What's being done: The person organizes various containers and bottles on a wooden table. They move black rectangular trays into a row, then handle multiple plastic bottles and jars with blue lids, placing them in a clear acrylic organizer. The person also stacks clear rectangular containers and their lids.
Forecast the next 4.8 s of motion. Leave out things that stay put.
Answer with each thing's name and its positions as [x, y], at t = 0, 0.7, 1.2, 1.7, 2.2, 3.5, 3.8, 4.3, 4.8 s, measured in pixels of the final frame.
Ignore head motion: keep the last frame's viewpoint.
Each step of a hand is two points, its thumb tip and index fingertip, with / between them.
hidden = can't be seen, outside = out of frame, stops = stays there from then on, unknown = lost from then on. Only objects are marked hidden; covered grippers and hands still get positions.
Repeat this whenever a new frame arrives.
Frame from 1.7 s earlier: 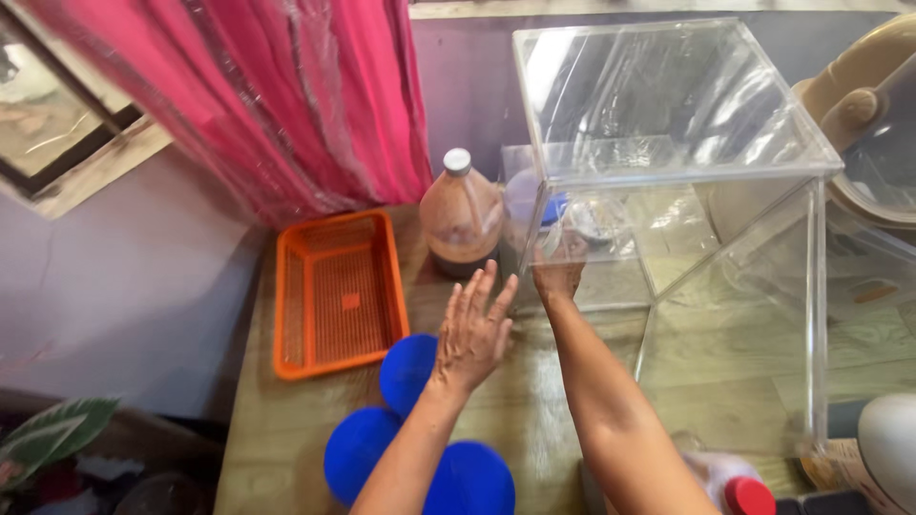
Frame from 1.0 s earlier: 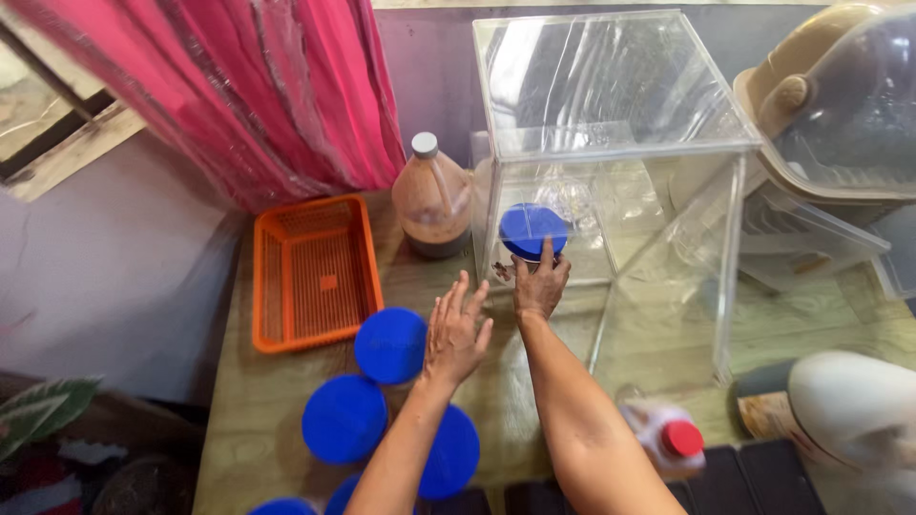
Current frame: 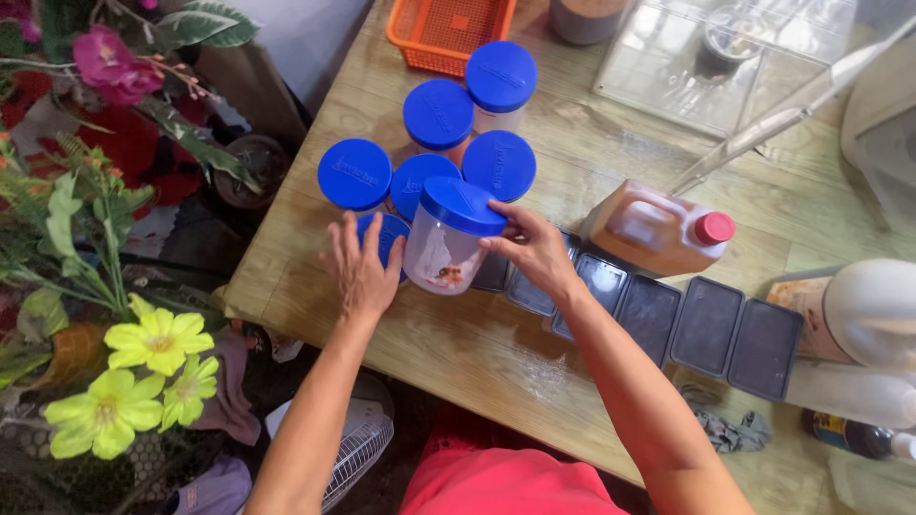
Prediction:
clear jar with blue lid: [452, 236] [418, 281] [431, 272] stops
clear jar with blue lid: [381, 246] [342, 246] [356, 234] stops
round clear tub of sachets: [727, 43] [727, 43] [727, 43] [727, 43] [727, 43] [520, 103] [457, 159] [464, 171] [464, 171]
round jug of brown sauce with white cap: [587, 17] [587, 17] [587, 17] [587, 17] [587, 17] [587, 17] [587, 17] [587, 17] [610, 6]
left hand: [399, 242]/[374, 214] [397, 251]/[375, 218] [542, 147]/[558, 84] [615, 91]/[652, 39] [624, 86]/[662, 41] [456, 104]/[469, 78] [445, 120]/[456, 92] [547, 72]/[559, 29] [558, 81]/[570, 41]
right hand: [482, 242]/[489, 201] [443, 314]/[436, 274] [595, 114]/[596, 115] [690, 89]/[697, 89] [691, 104]/[706, 106] [536, 139]/[543, 131] [488, 200]/[487, 185] [612, 1]/outside outside/[615, 1]

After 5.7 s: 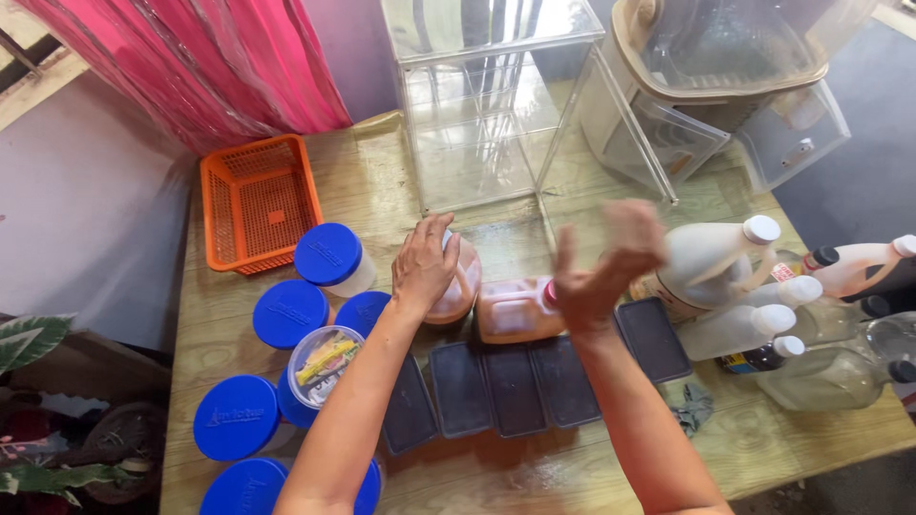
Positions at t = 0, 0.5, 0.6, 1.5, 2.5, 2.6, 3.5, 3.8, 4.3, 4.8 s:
rectangular jug with red cap: [518, 309] [518, 309] [518, 309] [518, 309] [516, 308] [517, 309] [532, 277] [546, 237] [537, 255] [537, 255]
clear acrylic cabinet with door: [487, 97] [487, 97] [487, 97] [488, 70] [495, 119] stops
left hand: [460, 241]/[448, 217] [458, 262]/[452, 244] [457, 265]/[452, 245] [431, 112]/[390, 74] [458, 279]/[404, 233] [465, 290]/[407, 240] [542, 305]/[537, 250] [557, 270]/[554, 220] [607, 363]/[586, 311] [576, 358]/[549, 329]
right hand: [569, 230]/[612, 210] [524, 239]/[525, 220] [496, 239]/[493, 212] [547, 83]/[592, 22] [529, 329]/[525, 282] [528, 322]/[524, 284] [615, 374]/[622, 330] [638, 382]/[643, 346] [646, 383]/[639, 348] [594, 370]/[600, 345]

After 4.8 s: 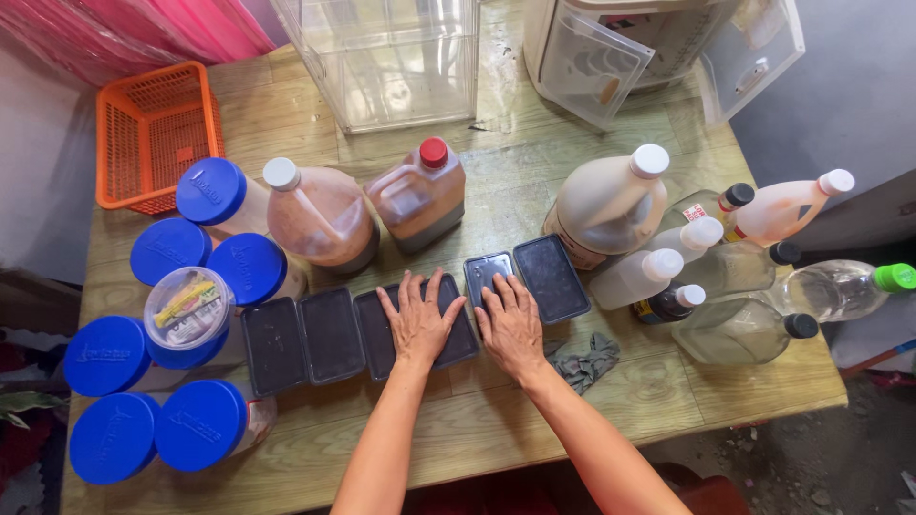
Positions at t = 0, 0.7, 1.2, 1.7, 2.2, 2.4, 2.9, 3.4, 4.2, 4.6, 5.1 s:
rectangular jug with red cap: [419, 196] [419, 196] [429, 184] [387, 150] [401, 155] stops
clear rectangular container: [491, 289] [478, 283] [457, 260] [476, 240] [456, 285] [450, 273] [456, 244] [447, 236] [437, 243] stops
black rectangular lid: [491, 283] [480, 277] [466, 251] [489, 234] [457, 278] [454, 264] [517, 162] [520, 197] stops
clear rectangular container: [548, 283] [548, 283] [548, 283] [548, 283] [548, 283] [548, 283] [548, 283] [548, 283] [519, 290] [478, 301] [452, 283]
black rectangular lid: [550, 279] [550, 279] [550, 279] [550, 279] [550, 279] [550, 279] [550, 279] [550, 279] [521, 282] [495, 300] [467, 279]
clear rectangular container: [448, 325] [445, 383] stops
black rectangular lid: [448, 320] [445, 380] stops
left hand: [462, 300]/[438, 270] [454, 357]/[444, 317] [425, 213]/[436, 163] [410, 171]/[389, 122] [456, 323]/[447, 214] [447, 316]/[432, 206] [448, 277]/[428, 215] [450, 270]/[416, 221] [488, 316]/[473, 234] [475, 346]/[464, 251] [447, 332]/[431, 235]
right hand: [477, 311]/[486, 287] [457, 302]/[489, 252] [449, 286]/[467, 227] [474, 267]/[489, 208] [471, 314]/[441, 244] [464, 308]/[440, 233] [528, 147]/[512, 142] [532, 183]/[543, 170] [525, 323]/[547, 254] [493, 355]/[492, 263] [479, 330]/[467, 248]

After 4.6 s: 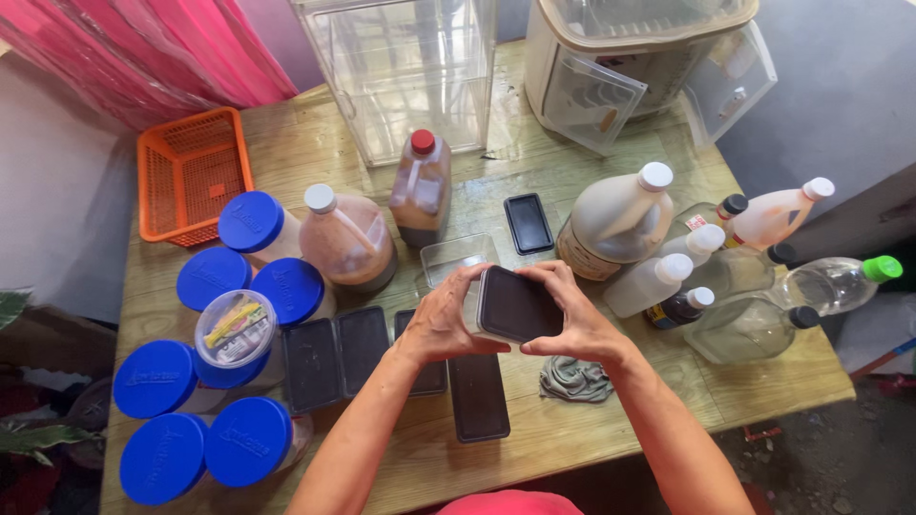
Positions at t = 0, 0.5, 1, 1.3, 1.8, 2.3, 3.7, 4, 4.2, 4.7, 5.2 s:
clear rectangular container: [504, 308] [479, 292] [441, 261] [436, 252] [454, 247] [453, 243] [452, 255] [459, 251] stops
black rectangular lid: [520, 305] [493, 287] [540, 214] [519, 231] stops
clear rectangular container: [478, 398] [478, 398] [478, 398] [478, 398] [478, 398] [478, 398] [478, 398] [478, 398] [473, 375] [476, 347] [471, 313]
black rectangular lid: [478, 395] [478, 395] [478, 395] [478, 395] [478, 395] [478, 395] [478, 395] [478, 395] [471, 366] [488, 342] [592, 251]
left hand: [503, 350]/[489, 262] [478, 337]/[459, 249] [445, 302]/[394, 234] [440, 291]/[386, 231] [455, 280]/[404, 223] [457, 279]/[408, 226] [452, 291]/[395, 234] [442, 317]/[395, 272] [442, 330]/[427, 292] [473, 397]/[455, 298] [458, 359]/[426, 276]
right hand: [522, 354]/[515, 272] [507, 334]/[490, 261] [558, 206]/[535, 207] [532, 221]/[538, 211] [501, 223]/[483, 224] [499, 225]/[488, 220] [498, 235]/[501, 225] [449, 367]/[491, 323] [455, 394]/[478, 322] [487, 386]/[486, 312] [596, 239]/[589, 228]

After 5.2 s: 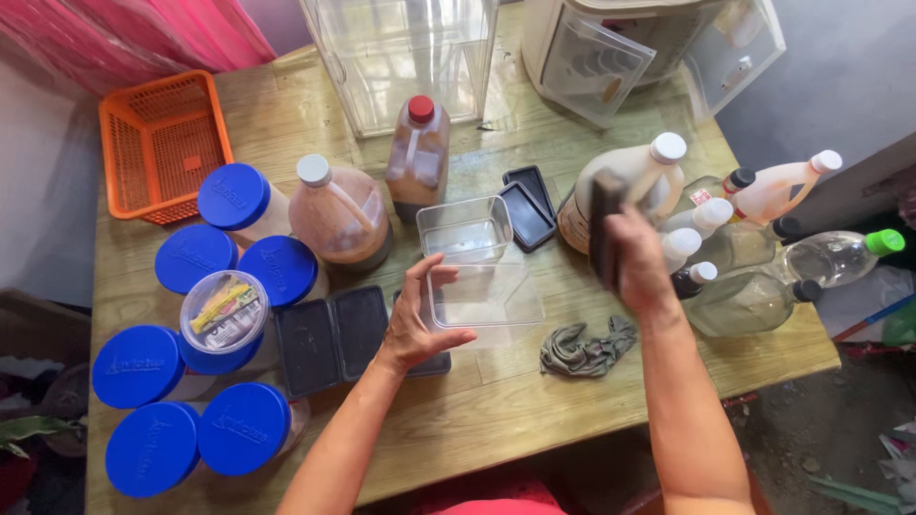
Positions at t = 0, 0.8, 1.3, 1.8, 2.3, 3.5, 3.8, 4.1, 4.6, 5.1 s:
clear rectangular container: [485, 296] [478, 200] [475, 210] stops
black rectangular lid: [607, 232] [555, 281] stops
clear rectangular container with white powder: [425, 348] [425, 348] [425, 348] [425, 348] [424, 333] [482, 352] [511, 335] [528, 323] [497, 303] [468, 305]
black rectangular lid: [425, 345] [425, 345] [425, 345] [425, 345] [421, 328] [481, 340] [513, 327] [570, 299] [556, 267] [557, 277]
left hand: [475, 343]/[440, 258] [478, 250]/[418, 176] [466, 251]/[411, 183] [438, 261]/[394, 211] [376, 310]/[378, 291] [472, 386]/[455, 282] [517, 378]/[488, 279] [537, 363]/[503, 276] [506, 336]/[459, 277] [466, 345]/[432, 285]
right hand: [613, 220]/[602, 209] [533, 222]/[530, 184] [526, 239]/[525, 203] [494, 276]/[504, 274] [412, 373]/[440, 301] [519, 385]/[489, 294] [528, 377]/[522, 292] [565, 350]/[564, 269] [542, 286]/[555, 256] [498, 307]/[503, 271]

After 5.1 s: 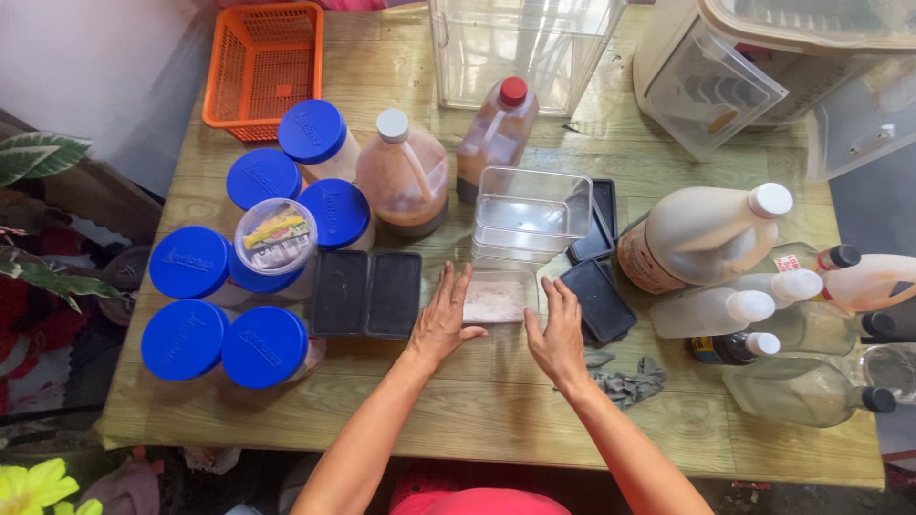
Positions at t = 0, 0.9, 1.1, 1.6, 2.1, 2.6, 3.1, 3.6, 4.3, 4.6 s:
clear rectangular container with white powder: [498, 296] [502, 293] [502, 293] [502, 293] [502, 293] [502, 293] [493, 291] [515, 284] stops
clear rectangular container: [394, 298] [404, 311] [422, 324] [508, 348] [522, 316] [506, 280] [497, 280] [523, 276] stops
black rectangular lid: [394, 293] [407, 301] [427, 316] [523, 339] [613, 297] stops
rectangular container with black lid: [341, 292] [341, 292] [341, 292] [341, 292] [341, 292] [341, 292] [341, 292] [341, 292] [384, 302] [390, 333]
left hand: [485, 335]/[469, 267] [380, 315]/[375, 252] [399, 350]/[402, 252] [487, 368]/[504, 270] [503, 350]/[492, 263] [502, 326]/[459, 245] [475, 295]/[447, 255] [420, 272]/[416, 246] [378, 294]/[343, 265] [369, 357]/[382, 279]
right hand: [529, 309]/[544, 274] [403, 343]/[429, 283] [438, 372]/[451, 285] [525, 388]/[557, 306] [593, 320]/[619, 300] [571, 285]/[552, 262] [555, 287]/[544, 272] [494, 313]/[507, 287] [379, 338]/[412, 280] [389, 371]/[407, 304]

